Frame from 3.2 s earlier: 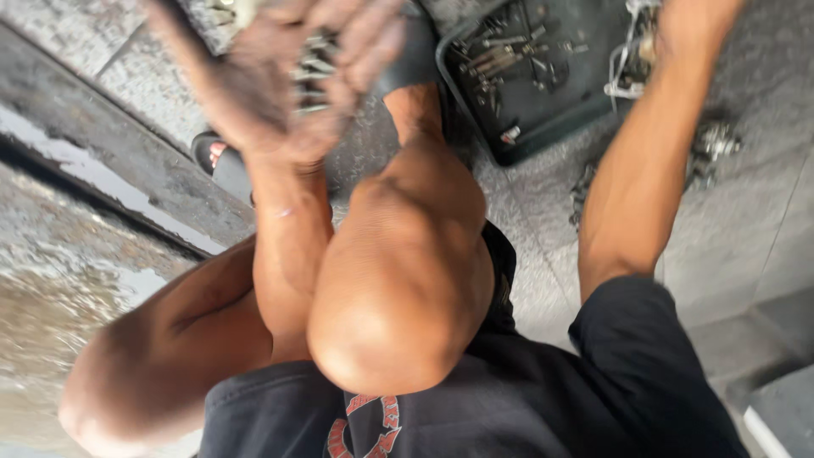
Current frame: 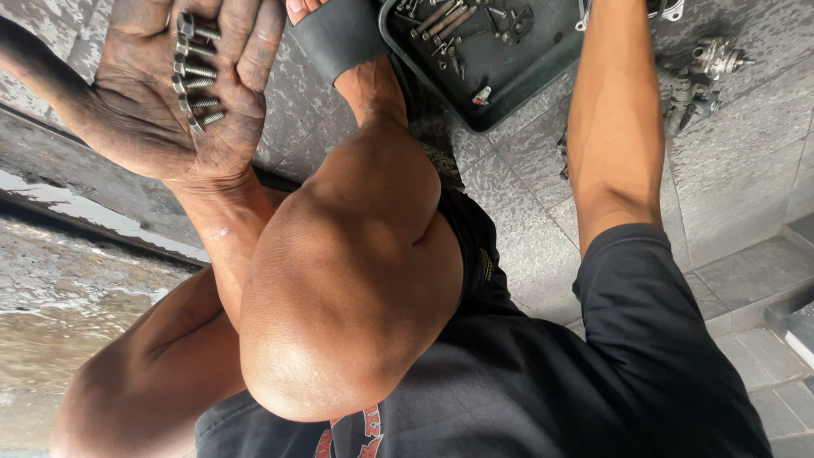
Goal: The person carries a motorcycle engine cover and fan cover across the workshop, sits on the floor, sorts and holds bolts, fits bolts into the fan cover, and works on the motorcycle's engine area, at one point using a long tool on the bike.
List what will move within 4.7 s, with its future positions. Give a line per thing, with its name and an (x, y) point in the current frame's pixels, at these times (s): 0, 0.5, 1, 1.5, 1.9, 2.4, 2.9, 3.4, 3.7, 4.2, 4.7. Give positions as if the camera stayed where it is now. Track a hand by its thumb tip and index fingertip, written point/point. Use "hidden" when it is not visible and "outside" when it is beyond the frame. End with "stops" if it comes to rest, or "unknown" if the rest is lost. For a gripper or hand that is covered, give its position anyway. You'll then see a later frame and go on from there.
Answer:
handful of short metal bolts: (196, 71) (180, 73) (182, 76) (183, 75) (199, 71) (252, 18) (257, 14) (271, 15) (281, 15) (286, 13) (286, 23)
left hand: outside outside/(152, 8) outside outside (8, 46)/outside outside outside outside outside outside outside

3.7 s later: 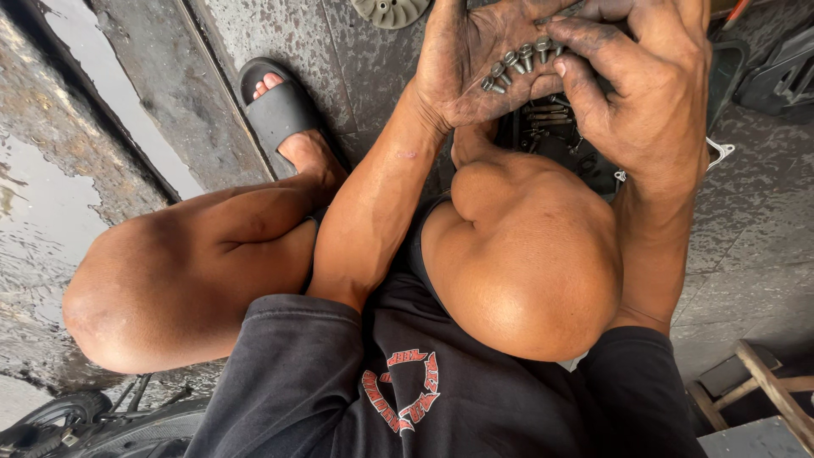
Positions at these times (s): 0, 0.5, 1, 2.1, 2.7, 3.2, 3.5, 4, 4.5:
handful of short metal bolts: (520, 62) (522, 63) (516, 68) (510, 68) (515, 73) (513, 73) (514, 73) (514, 75) (495, 64)
left hand: outside outside outside/(585, 8) outside outside/(575, 4) outside/(582, 14) outside/(583, 12) outside outside
right hand: (576, 71)/(565, 39) (595, 68)/(571, 42) (569, 77)/(559, 46) (553, 66)/(545, 39) (571, 70)/(562, 44) (569, 61)/(572, 34) (569, 69)/(569, 44) (521, 92)/(523, 74) (512, 58)/(521, 39)

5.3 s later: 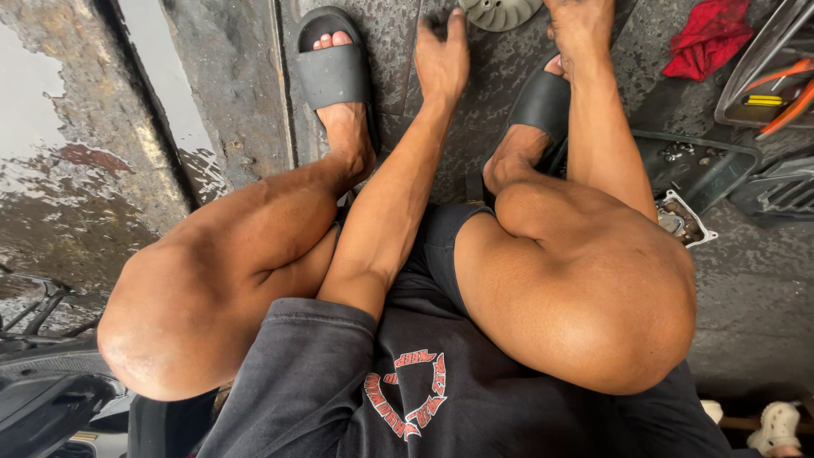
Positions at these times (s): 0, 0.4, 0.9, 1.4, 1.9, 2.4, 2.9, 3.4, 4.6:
cream round plastic cooling fan: (500, 9) (505, 3) (671, 86) outside (658, 16) outside (729, 12) (707, 11) (774, 26)
handful of short metal bolts: hidden hidden hidden outside (651, 102) (667, 114) (788, 114) hidden (804, 101)
left hand: (458, 4)/(436, 9) outside (599, 80)/(573, 29) (595, 17)/(590, 19) outside outside (649, 54)/(669, 18) (635, 40)/(667, 11) (684, 96)/(698, 50)
right hand: outside outside (662, 104)/(744, 110) (755, 35)/(805, 12) (599, 90)/(625, 74) (627, 95)/(640, 78) (739, 59)/(759, 46) (660, 109)/(683, 93) (729, 69)/(763, 30)

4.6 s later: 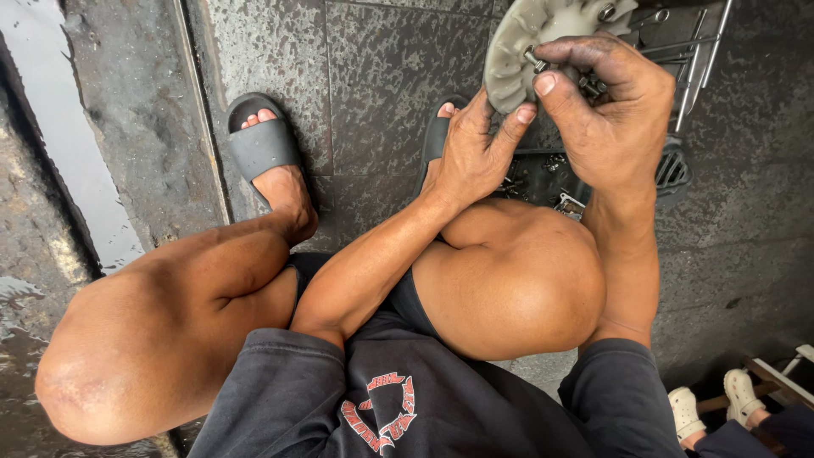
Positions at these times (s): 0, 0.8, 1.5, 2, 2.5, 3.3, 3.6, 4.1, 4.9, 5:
cream round plastic cooling fan: (547, 36) (527, 40) (492, 38) (469, 38) (423, 58) (439, 52) (471, 21) (488, 9) outside outside
handful of short metal bolts: (590, 85) (606, 133) (594, 136) (580, 123) (546, 155) hidden hidden hidden hidden hidden
left hand: (530, 110)/(528, 83) (508, 95)/(508, 85) (479, 89)/(479, 84) (455, 84)/(459, 78) (413, 80)/(416, 62) (418, 68)/(421, 60) (449, 62)/(451, 57) (460, 54)/(462, 39) (379, 150)/(357, 164) (366, 123)/(346, 141)
right hand: (542, 75)/(551, 51) (607, 140)/(657, 81) (578, 129)/(685, 76) (606, 132)/(596, 79) (555, 159)/(553, 137) (523, 164)/(533, 156) (544, 76)/(527, 54) (542, 16)/outside outside outside

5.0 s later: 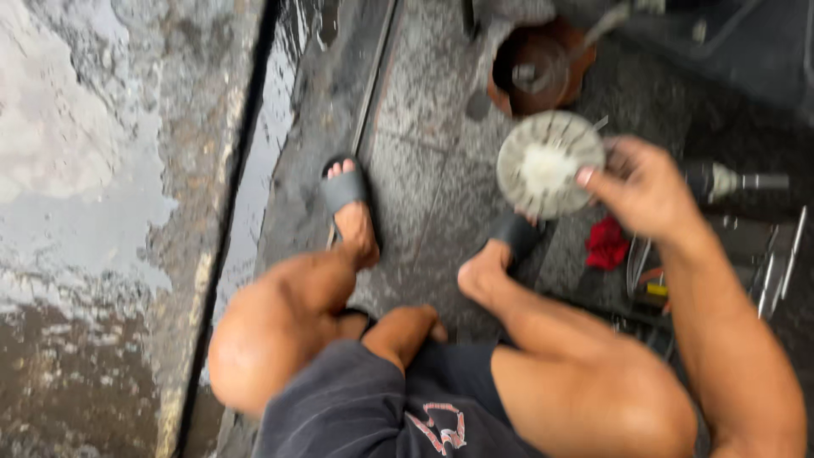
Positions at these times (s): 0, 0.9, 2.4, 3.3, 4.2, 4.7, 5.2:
cream round plastic cooling fan: (549, 165) (504, 122) (554, 104) (598, 184) (573, 137) (583, 135) (664, 177)
left hand: (453, 248)/(432, 257) (474, 167)/(466, 183) (531, 141)/(504, 76) (548, 191)/(491, 180) (541, 160)/(498, 123) (558, 154)/(524, 104) (635, 181)/(646, 122)
right hand: (582, 177)/(585, 156) (528, 118)/(527, 101) (583, 135)/(563, 90) (623, 179)/(700, 178) (595, 158)/(571, 153) (612, 185)/(621, 119) (671, 227)/(729, 154)

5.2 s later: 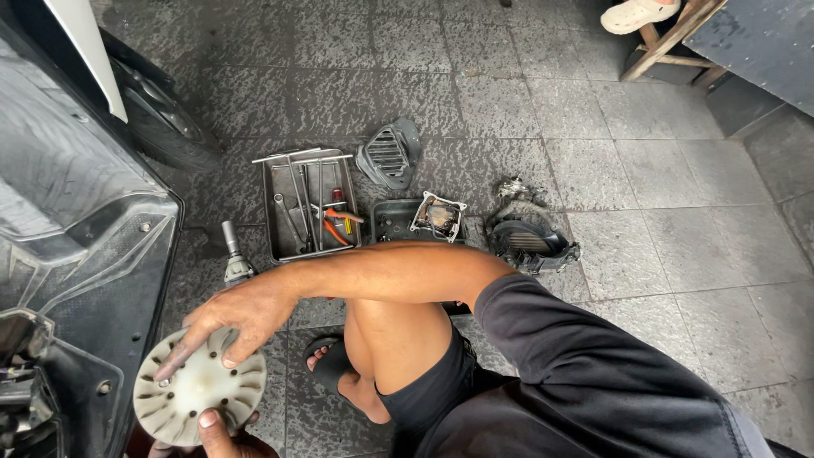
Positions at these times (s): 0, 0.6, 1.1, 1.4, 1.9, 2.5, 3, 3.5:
cream round plastic cooling fan: (200, 385) (199, 390) (192, 404) (195, 399) (195, 394) (177, 386) (160, 453) outside
left hand: (210, 404)/(163, 399) (205, 415)/(170, 404) (197, 425)/(161, 420) (202, 420)/(163, 415) (207, 415)/(171, 408) (198, 410)/(175, 430) outside outside
right hand: (239, 365)/(158, 382) (234, 372)/(150, 378) (233, 379)/(132, 387) (234, 377)/(132, 376) (225, 371)/(138, 349) (208, 353)/(155, 343) (195, 428)/(137, 419) outside

